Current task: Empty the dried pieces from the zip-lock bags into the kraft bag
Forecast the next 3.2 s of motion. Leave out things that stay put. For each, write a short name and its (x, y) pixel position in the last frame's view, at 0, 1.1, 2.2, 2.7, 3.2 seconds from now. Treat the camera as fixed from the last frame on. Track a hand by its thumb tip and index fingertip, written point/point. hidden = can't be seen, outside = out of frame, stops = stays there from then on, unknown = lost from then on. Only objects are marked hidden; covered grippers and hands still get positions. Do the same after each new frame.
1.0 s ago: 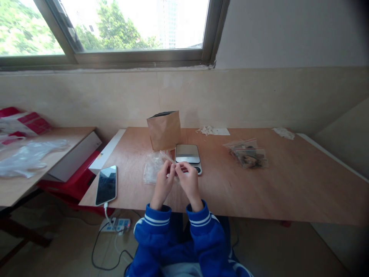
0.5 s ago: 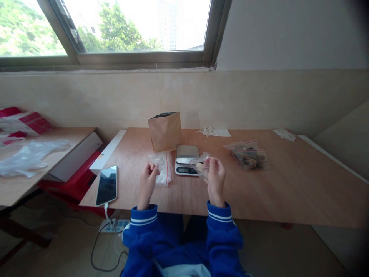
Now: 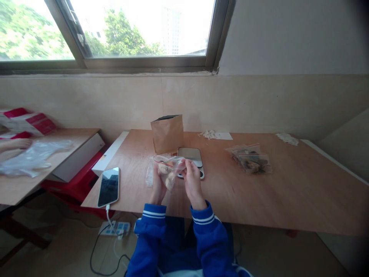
clear zip-lock bag with red seal: (169, 171) (167, 173) (166, 172) (165, 163) (165, 163)
handful of pale dried slices: hidden hidden (164, 164) (168, 119) (164, 115)
left hand: (156, 162)/(171, 161) (159, 159)/(164, 157) (158, 158)/(162, 153) (160, 157)/(164, 154) (161, 157)/(165, 156)
right hand: (186, 159)/(183, 163) (161, 165)/(161, 163) (162, 170)/(162, 159) (164, 121)/(168, 116) (160, 117)/(162, 113)

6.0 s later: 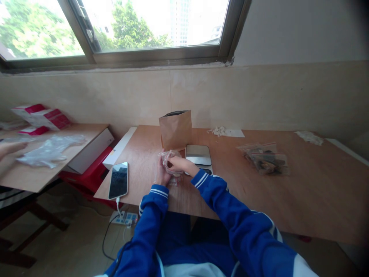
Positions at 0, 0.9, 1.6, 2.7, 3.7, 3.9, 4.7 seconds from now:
clear zip-lock bag with red seal: (170, 164) (168, 157) (167, 156) (167, 156) (191, 169) (194, 170) (193, 180)
handful of pale and dark dried slices: hidden (170, 153) (177, 108) (181, 112) hidden hidden hidden
left hand: (163, 154)/(167, 149) (165, 156)/(169, 152) (164, 155)/(163, 149) (165, 155)/(163, 148) (185, 161)/(188, 162) (187, 160)/(190, 162) (191, 163)/(191, 168)
right hand: (168, 168)/(167, 165) (169, 155)/(167, 154) (178, 104)/(179, 107) (182, 113)/(180, 112) (194, 164)/(195, 162) (206, 164)/(207, 163) (203, 161)/(201, 162)

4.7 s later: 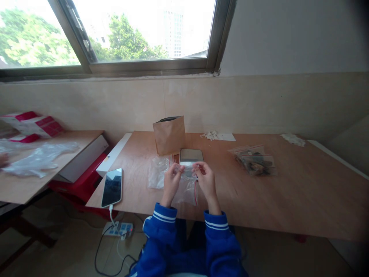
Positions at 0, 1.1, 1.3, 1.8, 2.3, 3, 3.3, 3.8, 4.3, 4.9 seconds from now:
clear zip-lock bag with red seal: (186, 183) (189, 183) (190, 181) (184, 177) (194, 165) (179, 164) (164, 167) stops
left hand: (184, 166)/(184, 171) (182, 173)/(187, 171) (177, 173)/(183, 170) (171, 166)/(171, 166) (184, 174)/(184, 175) (165, 168)/(165, 167) (154, 174)/(152, 173) (155, 173)/(148, 166) (155, 170)/(157, 165) (160, 172)/(164, 169)
right hand: (194, 164)/(194, 166) (195, 165)/(195, 170) (204, 162)/(203, 168) (183, 176)/(182, 168) (203, 161)/(203, 164) (195, 167)/(196, 167) (222, 169)/(220, 170) (228, 174)/(227, 167) (244, 171)/(243, 165) (242, 176)/(238, 169)

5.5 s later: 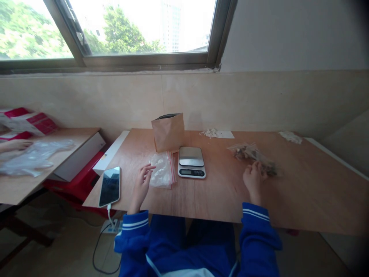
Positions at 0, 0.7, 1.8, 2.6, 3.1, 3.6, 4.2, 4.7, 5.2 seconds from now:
clear zip-lock bag of dried pieces: (267, 168) (255, 168) (175, 162) (177, 167) (181, 166) (165, 158) (167, 162) (167, 164) (161, 160)
dark dried piece: hidden hidden hidden hidden hidden hidden hidden (168, 160) (169, 144)
left hand: (151, 171)/(155, 169) (165, 172)/(169, 170) (178, 169)/(176, 170) (175, 170)/(174, 178) (162, 164)/(172, 163) (156, 155)/(166, 153) (162, 157)/(166, 155) (161, 158)/(166, 157) (157, 158)/(161, 156)
right hand: (249, 166)/(255, 160) (266, 172)/(264, 170) (178, 169)/(177, 166) (190, 166)/(187, 167) (197, 161)/(192, 161) (174, 157)/(168, 153) (170, 163)/(161, 156) (167, 163)/(165, 160) (169, 141)/(169, 141)

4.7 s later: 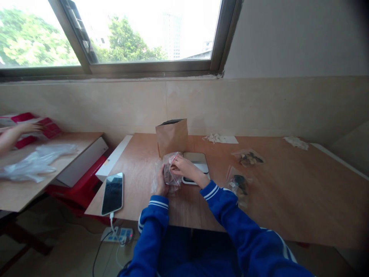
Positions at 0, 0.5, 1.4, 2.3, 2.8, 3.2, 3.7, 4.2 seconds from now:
clear zip-lock bag of dried pieces: (171, 170) (165, 166) (165, 166) (166, 168) (168, 173) (167, 172) (164, 171) hidden
dark dried piece: (172, 167) (174, 150) hidden hidden hidden hidden hidden hidden
handful of brown dried slices: hidden (164, 169) (164, 169) hidden hidden hidden (165, 164) (164, 160)
right hand: (171, 170)/(169, 167) (173, 148)/(174, 148) (167, 123)/(168, 124) (163, 180)/(164, 172) (164, 185)/(163, 173) (164, 186)/(163, 175) (161, 170)/(158, 161) (159, 166)/(158, 157)

